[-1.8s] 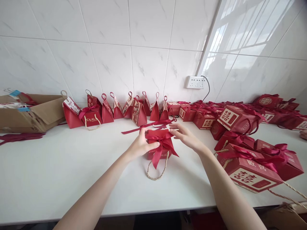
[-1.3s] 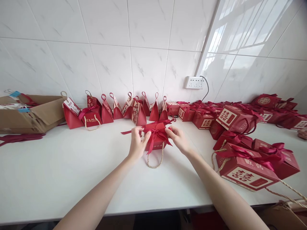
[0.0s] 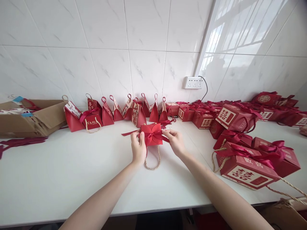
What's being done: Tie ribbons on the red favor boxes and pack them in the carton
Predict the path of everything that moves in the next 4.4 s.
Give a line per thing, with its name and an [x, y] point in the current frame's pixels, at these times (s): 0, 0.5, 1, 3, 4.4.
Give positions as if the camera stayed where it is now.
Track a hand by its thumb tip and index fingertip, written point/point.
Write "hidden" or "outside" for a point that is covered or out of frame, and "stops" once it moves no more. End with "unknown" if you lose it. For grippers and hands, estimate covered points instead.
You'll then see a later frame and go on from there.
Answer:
left hand: [142, 131]/[142, 136] [140, 131]/[141, 136] [149, 133]/[139, 126] unknown
right hand: [162, 129]/[163, 137] [163, 130]/[163, 136] [159, 134]/[159, 135] [145, 150]/[149, 155] [164, 127]/[164, 132]

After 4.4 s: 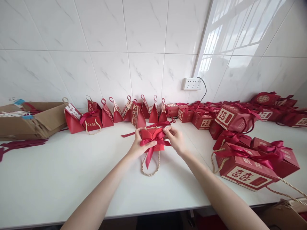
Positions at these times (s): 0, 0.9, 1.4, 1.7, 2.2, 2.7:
left hand: [156, 141]/[144, 129] [152, 135]/[139, 130] [154, 139]/[142, 129] [157, 142]/[147, 130] [151, 132]/[146, 129] [143, 130]/[149, 132]
right hand: [163, 128]/[163, 133] [151, 154]/[158, 159] [161, 134]/[164, 139] [164, 128]/[165, 134] [164, 128]/[164, 133] [160, 150]/[158, 125]

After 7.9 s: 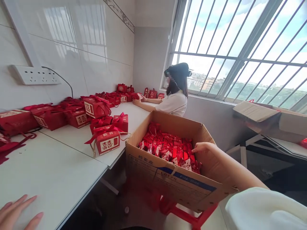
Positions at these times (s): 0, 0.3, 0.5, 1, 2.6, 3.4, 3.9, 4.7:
red double-happiness box with bow: [106, 139] [106, 139] [106, 139] [106, 139] [106, 139] [106, 144] [91, 144] [81, 129]
right hand: [190, 153]/[198, 153] [190, 154]/[193, 156] [191, 154]/[191, 154] [199, 163]/[202, 165] [151, 139]/[150, 141] [103, 148]/[110, 138] [95, 156]/[97, 137] [144, 142]/[142, 138]

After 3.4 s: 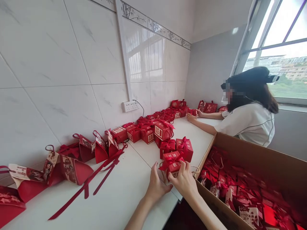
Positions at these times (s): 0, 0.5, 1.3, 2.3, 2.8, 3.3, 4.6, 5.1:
red double-happiness box with bow: [173, 165] [163, 164] [153, 145] [153, 147] stops
red double-happiness box with bow: [185, 149] [185, 149] [185, 149] [184, 148] [190, 139] [174, 129] hidden hidden
red favor bag with wedding couple picture: [7, 206] [7, 206] [7, 206] [7, 206] [7, 206] [7, 206] [7, 206] [54, 213]
left hand: [171, 185]/[158, 162] [165, 176]/[151, 154] [158, 157]/[148, 147] [180, 168]/[181, 160] [175, 163]/[176, 160] [180, 167]/[179, 159] [155, 173]/[155, 168] unknown
right hand: [172, 170]/[178, 161] [169, 179]/[169, 160] [221, 181]/[214, 173] [188, 153]/[187, 140] [190, 141]/[195, 133] [175, 125]/[177, 124] unknown

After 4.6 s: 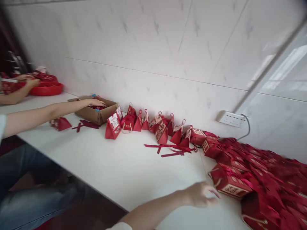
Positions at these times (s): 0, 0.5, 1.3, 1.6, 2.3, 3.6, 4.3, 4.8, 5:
red favor bag with wedding couple picture: [114, 125] [126, 143] [170, 206] [174, 209] [173, 208] [171, 206] stops

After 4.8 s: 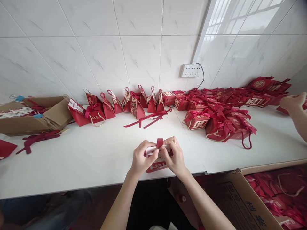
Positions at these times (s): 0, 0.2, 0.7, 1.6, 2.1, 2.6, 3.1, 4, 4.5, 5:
red favor bag with wedding couple picture: [157, 160] [157, 160] [159, 160] [159, 169] [164, 180] [169, 190] [161, 161] [178, 190] [177, 191] [138, 201]
left hand: [157, 149]/[157, 148] [156, 148]/[158, 148] [156, 147]/[157, 149] [151, 149]/[152, 151] [153, 150]/[151, 155] [166, 160]/[171, 160] [153, 147]/[152, 149] [150, 131]/[160, 129] [162, 147]/[164, 134] [136, 165]/[136, 164]
right hand: [163, 145]/[161, 148] [163, 145]/[161, 148] [160, 146]/[160, 135] [157, 146]/[156, 138] [158, 148]/[158, 151] [169, 163]/[171, 161] [174, 136]/[170, 139] [170, 140]/[164, 149] unknown

